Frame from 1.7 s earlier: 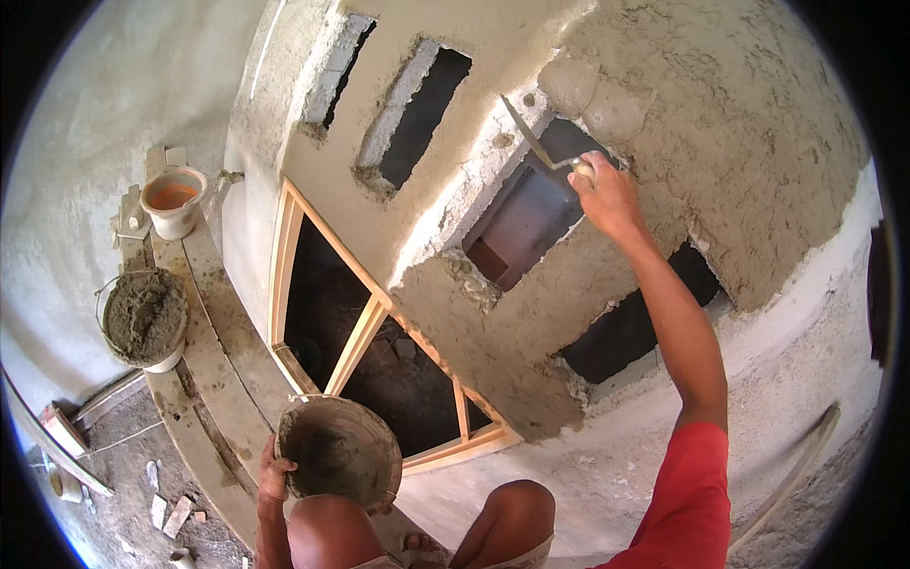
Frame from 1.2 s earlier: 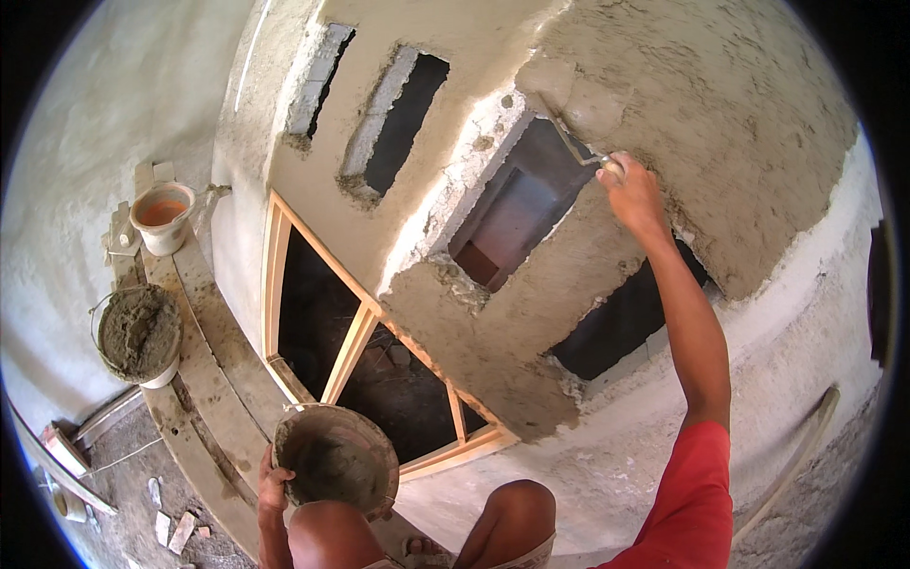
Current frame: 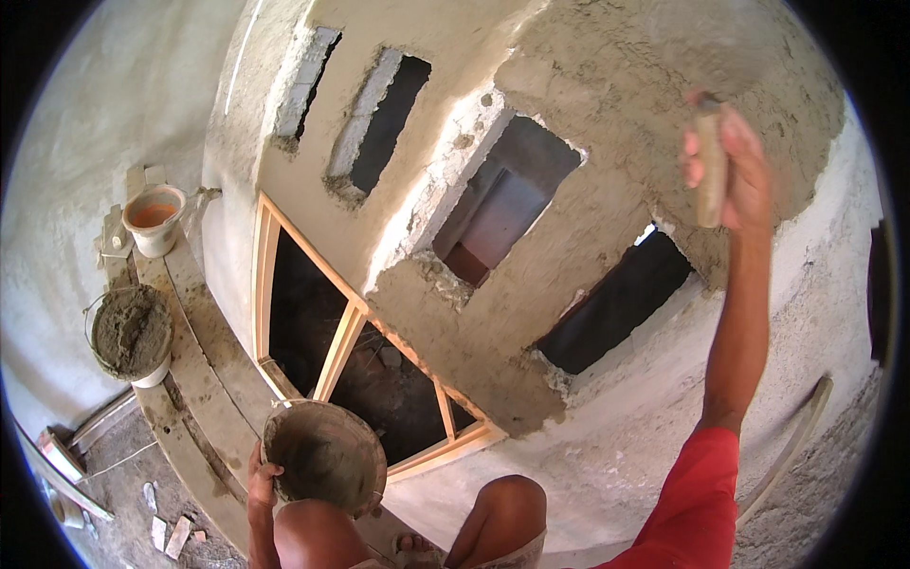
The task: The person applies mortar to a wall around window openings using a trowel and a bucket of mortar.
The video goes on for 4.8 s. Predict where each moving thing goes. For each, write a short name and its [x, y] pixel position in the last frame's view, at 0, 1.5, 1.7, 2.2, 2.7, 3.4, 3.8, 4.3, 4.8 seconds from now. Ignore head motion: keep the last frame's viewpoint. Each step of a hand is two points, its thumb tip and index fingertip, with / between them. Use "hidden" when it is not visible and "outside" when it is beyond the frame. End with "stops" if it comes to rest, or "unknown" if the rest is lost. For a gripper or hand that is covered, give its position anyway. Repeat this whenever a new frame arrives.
steel trowel with wooden handle: [708, 97] [402, 476] [396, 478] [467, 384] [682, 181] [630, 208] [660, 196] [717, 186] [733, 110]
mortar-coated, nearly empty bucket: [324, 458] [367, 464] [353, 463] [323, 460] [333, 460] stops
left hand: [278, 470]/[275, 435] [339, 471]/[335, 435] [322, 473]/[311, 437] [271, 467]/[249, 439] [330, 511]/[320, 449] [283, 459]/[272, 430] [305, 483]/[295, 447] [303, 467]/[295, 436] [294, 453]/[288, 429]
right hand: [710, 122]/[681, 105] [422, 489]/[410, 476] [423, 487]/[413, 473] [504, 412]/[501, 379] [706, 211]/[681, 187] [636, 222]/[638, 206] [674, 207]/[676, 197] [736, 200]/[740, 182] [744, 143]/[729, 110]

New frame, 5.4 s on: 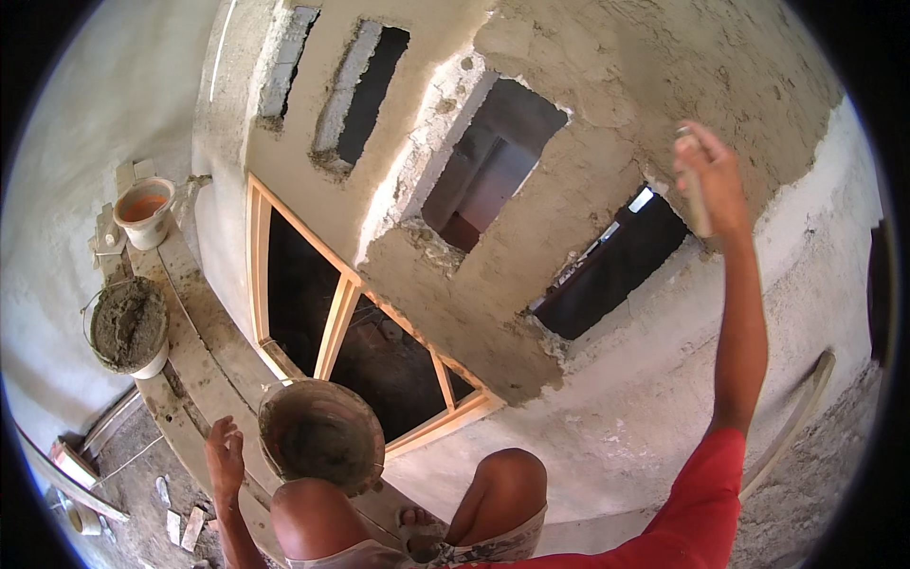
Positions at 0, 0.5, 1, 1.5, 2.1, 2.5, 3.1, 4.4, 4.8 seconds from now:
steel trowel with wooden handle: [671, 125] [612, 131] [689, 141] [768, 150] [626, 237] [404, 414] [385, 436] [412, 423] [406, 416]
mortar-coated, nearly empty bucket: [321, 438] [321, 438] [321, 438] [321, 438] [317, 438] [331, 439] [361, 444] [381, 430] [381, 421]
left hand: [240, 436]/[234, 420] [240, 439]/[235, 425] [253, 431]/[248, 418] [250, 430]/[236, 417] [279, 440]/[268, 425] [301, 449]/[277, 422] [324, 442]/[314, 410] [344, 419]/[349, 393] [343, 411]/[343, 388]
right hand: [677, 143]/[677, 127] [625, 146]/[630, 134] [706, 159]/[709, 146] [775, 191]/[763, 157] [654, 267]/[646, 238] [435, 418]/[428, 406] [403, 445]/[394, 437] [421, 433]/[416, 421] [414, 432]/[415, 428]

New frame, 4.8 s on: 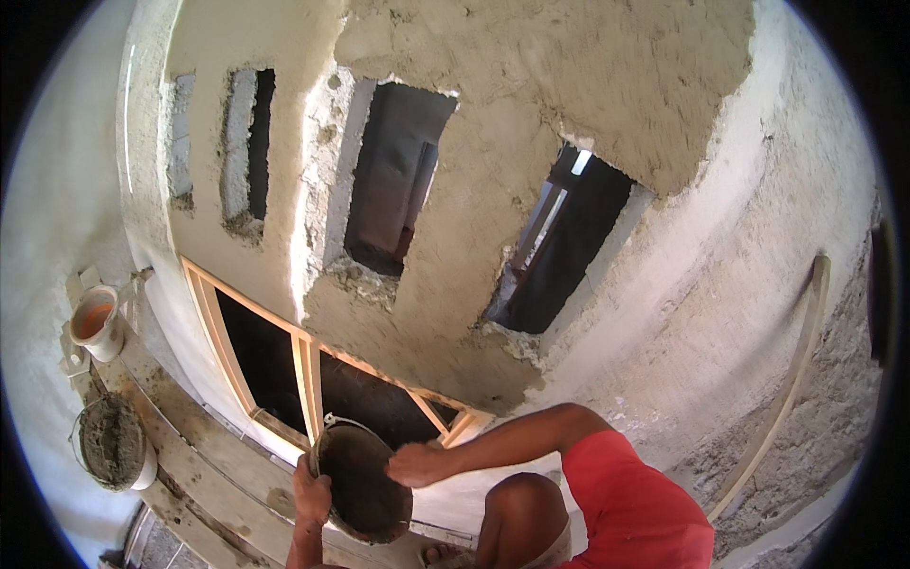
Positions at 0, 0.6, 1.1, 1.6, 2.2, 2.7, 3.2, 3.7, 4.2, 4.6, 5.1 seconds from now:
steel trowel with wooden handle: [390, 464] [390, 490] [380, 479] [348, 477] [230, 449] [219, 383] [236, 428] [133, 396] [127, 425] [121, 449] [110, 447]
mortar-coated, nearly empty bucket: [361, 481] [358, 467] [337, 478] [316, 497] [209, 476] stops
left hand: [323, 480]/[316, 456] [332, 479]/[325, 459] [304, 492]/[286, 469] [274, 519]/[257, 496] [171, 504]/[166, 495] [123, 476]/[102, 468] [141, 485]/[117, 476] [192, 514]/[168, 522] stops
right hand: [403, 477]/[403, 473] [401, 508]/[401, 497] [409, 482]/[395, 477] [390, 480]/[372, 465] [270, 466]/[252, 445] [257, 439]/[246, 411] [267, 448]/[262, 430] [143, 401]/[145, 385] [125, 431]/[133, 421] [115, 455]/[125, 454] [111, 449]/[121, 452]

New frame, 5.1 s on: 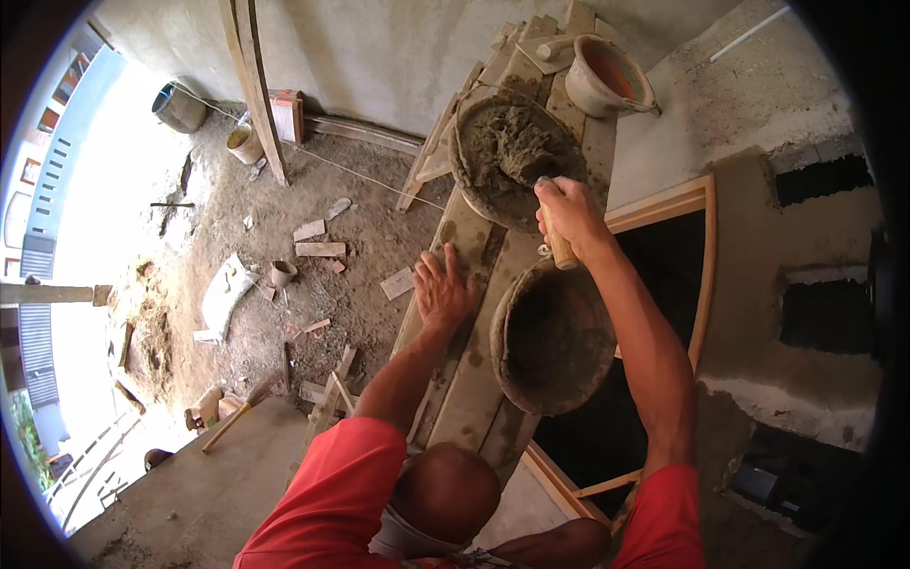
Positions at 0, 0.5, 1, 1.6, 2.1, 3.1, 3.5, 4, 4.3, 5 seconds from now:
steel trowel with wooden handle: [537, 178] [558, 183] [620, 339] [646, 226] [579, 172] [562, 184] [617, 263] [595, 373] [575, 373] [577, 385]
right hand: [537, 183]/[536, 196] [562, 197]/[560, 207] [620, 389]/[627, 359] [647, 269]/[655, 245] [581, 188]/[589, 179] [569, 203]/[566, 195] [635, 301]/[624, 283] [606, 416]/[608, 387] [580, 396]/[580, 391] [611, 146]/[622, 129]

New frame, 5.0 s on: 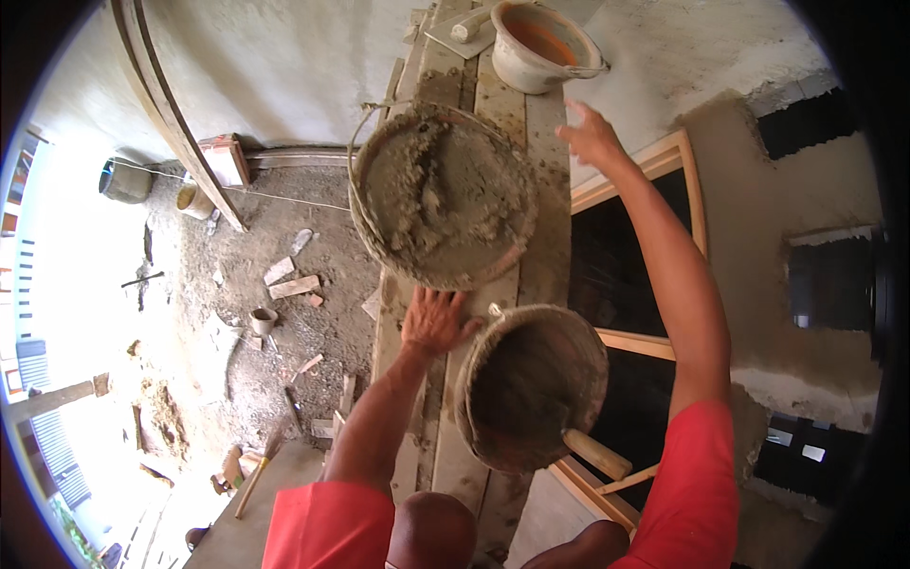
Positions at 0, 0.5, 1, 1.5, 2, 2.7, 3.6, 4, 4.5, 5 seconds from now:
whitish water bucket with orange interior: [543, 47] [547, 45] [561, 86] [584, 155] [645, 230] [681, 353] [672, 363] [672, 367] [673, 368] [686, 322]
left hand: [482, 321]/[470, 280] [484, 325]/[469, 308] [482, 320]/[470, 282] [473, 316]/[465, 275] [458, 299]/[464, 270] [453, 292]/[466, 267] [453, 292]/[463, 266] [451, 293]/[461, 266] [453, 295]/[463, 266] [463, 297]/[470, 268]
right hand: [565, 133]/[573, 105] [576, 60]/[581, 71] [596, 102]/[595, 117] [609, 196]/[603, 198] [668, 285]/[670, 271] [702, 417]/[716, 384] [701, 428]/[718, 393] [701, 431]/[717, 396] [702, 431]/[721, 392] [717, 387]/[721, 361]

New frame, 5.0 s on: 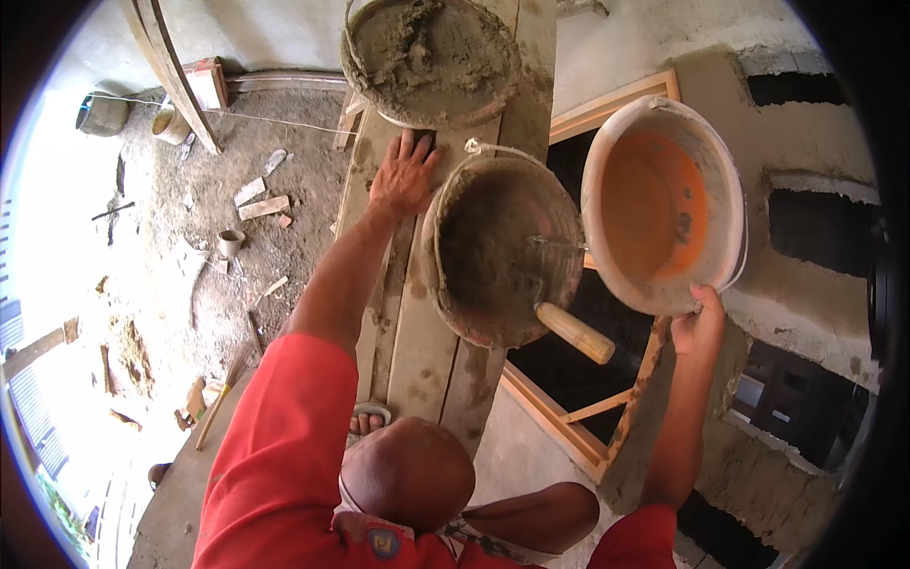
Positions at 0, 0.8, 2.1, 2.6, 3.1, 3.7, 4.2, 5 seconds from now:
steel trowel with wooden handle: [543, 309] [543, 309] [543, 309] [543, 309] [543, 309] [543, 309] [531, 299] [589, 320]
mortar-coated, nearly empty bucket: [503, 250] [503, 250] [503, 250] [503, 250] [503, 250] [503, 250] [503, 250] [493, 270]
whitish water bucket with orange interior: [663, 205] [616, 83] [652, 232] [650, 189] [580, 37] [545, 21] stops
left hand: [434, 173]/[443, 145] [450, 192]/[440, 149] [442, 186]/[441, 146] [444, 189]/[441, 147] [453, 192]/[441, 151] [429, 188]/[433, 155] [421, 173]/[430, 143] [442, 300]/[431, 252]
right hand: [696, 285]/[699, 264] [652, 144]/[655, 137] [683, 317]/[699, 289] [683, 267]/[683, 248] [603, 72]/[600, 77] [561, 68]/[572, 80] [535, 337]/[540, 336] [609, 342]/[617, 332]

